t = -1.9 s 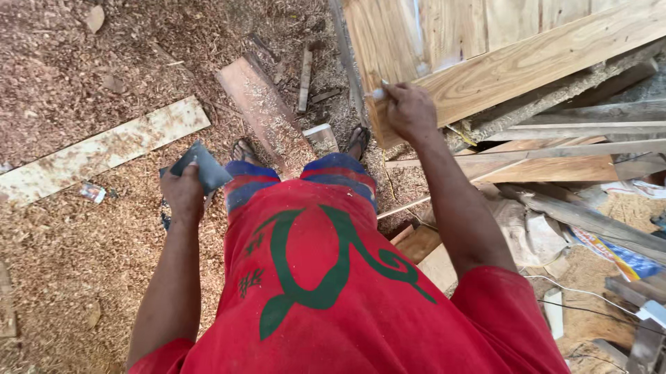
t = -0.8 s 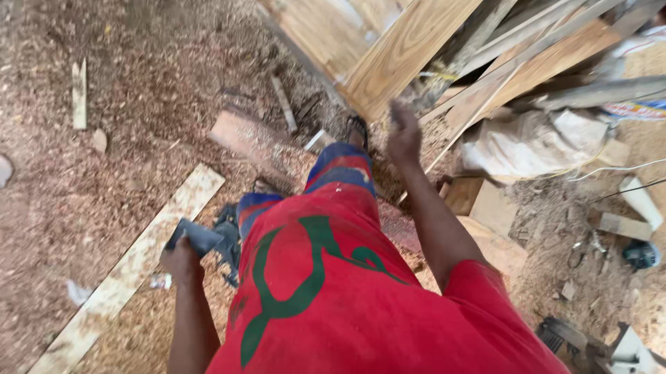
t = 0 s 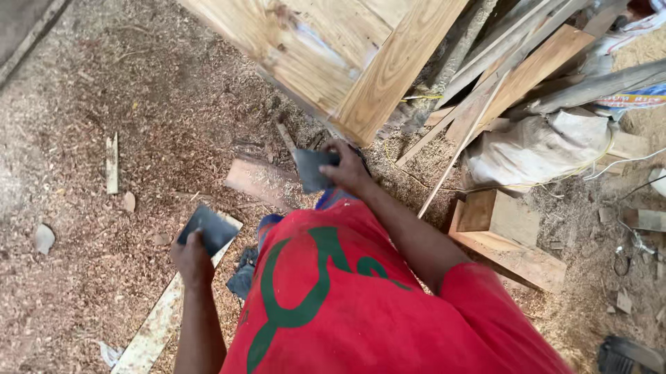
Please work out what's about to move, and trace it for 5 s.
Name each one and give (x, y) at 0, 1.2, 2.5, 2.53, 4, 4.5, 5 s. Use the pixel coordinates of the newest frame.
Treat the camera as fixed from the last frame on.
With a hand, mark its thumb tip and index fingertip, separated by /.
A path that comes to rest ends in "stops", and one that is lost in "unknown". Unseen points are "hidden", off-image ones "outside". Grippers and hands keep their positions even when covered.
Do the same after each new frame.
large metal scraper with black grip: (208, 231) outside outside outside outside outside outside
small metal scraper with black grip: (315, 169) (69, 65) outside outside outside outside outside
left hand: (198, 230)/(205, 226) outside/(1, 27) outside outside outside outside outside
right hand: (323, 171)/(322, 153) (62, 57)/(85, 81) outside outside outside outside outside

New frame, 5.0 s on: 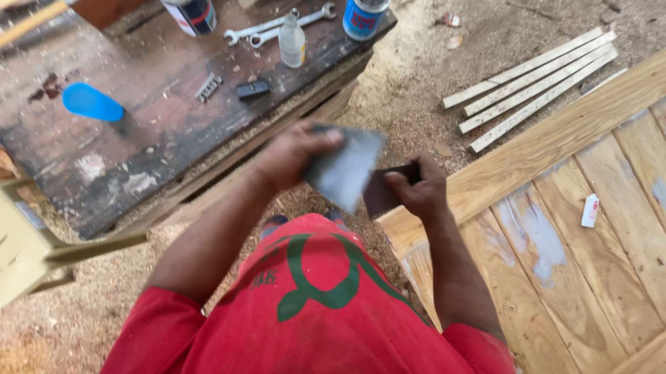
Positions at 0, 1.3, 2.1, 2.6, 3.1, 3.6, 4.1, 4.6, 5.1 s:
large metal scraper with black grip: (344, 166) (350, 128) (380, 121) (371, 155) (376, 170) (395, 151) (378, 157) (372, 149) (382, 108)
small metal scraper with black grip: (389, 189) (386, 132) (388, 195) (466, 173) (452, 158) (436, 164) (465, 138) (411, 173) (403, 166)
left hand: (345, 146)/(349, 145) (340, 108)/(348, 105) (382, 91)/(387, 99) (381, 137)/(379, 135) (397, 149)/(393, 149) (404, 130)/(400, 133) (386, 123)/(394, 145) (381, 124)/(387, 148) (372, 102)/(374, 102)
right hand: (393, 170)/(410, 162) (392, 177)/(401, 141) (414, 156)/(374, 158) (471, 152)/(497, 162) (420, 169)/(467, 148) (413, 167)/(449, 155) (478, 113)/(487, 116) (380, 174)/(413, 157) (413, 166)/(413, 166)

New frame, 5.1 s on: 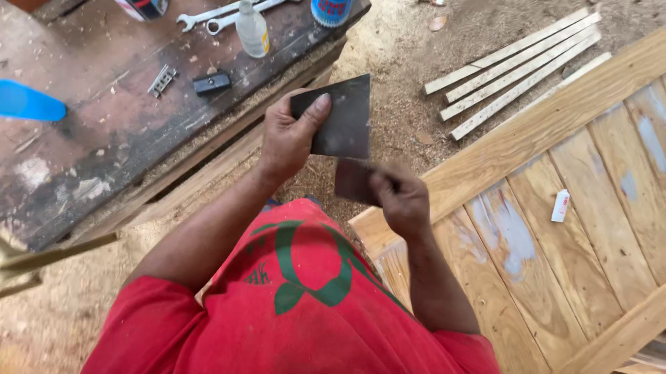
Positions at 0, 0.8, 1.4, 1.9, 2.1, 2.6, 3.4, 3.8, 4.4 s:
large metal scraper with black grip: (338, 118) (142, 62) (149, 87) (178, 98) (187, 72) outside outside outside outside
small metal scraper with black grip: (361, 182) (336, 101) (288, 20) outside stops
left hand: (326, 114)/(331, 111) (112, 46)/(120, 46) (125, 89)/(131, 91) (152, 99)/(156, 103) (165, 70)/(172, 77) outside outside outside outside
right hand: (374, 179)/(375, 179) (358, 88)/(361, 93) (306, 32)/(316, 18) outside outside outside outside outside outside

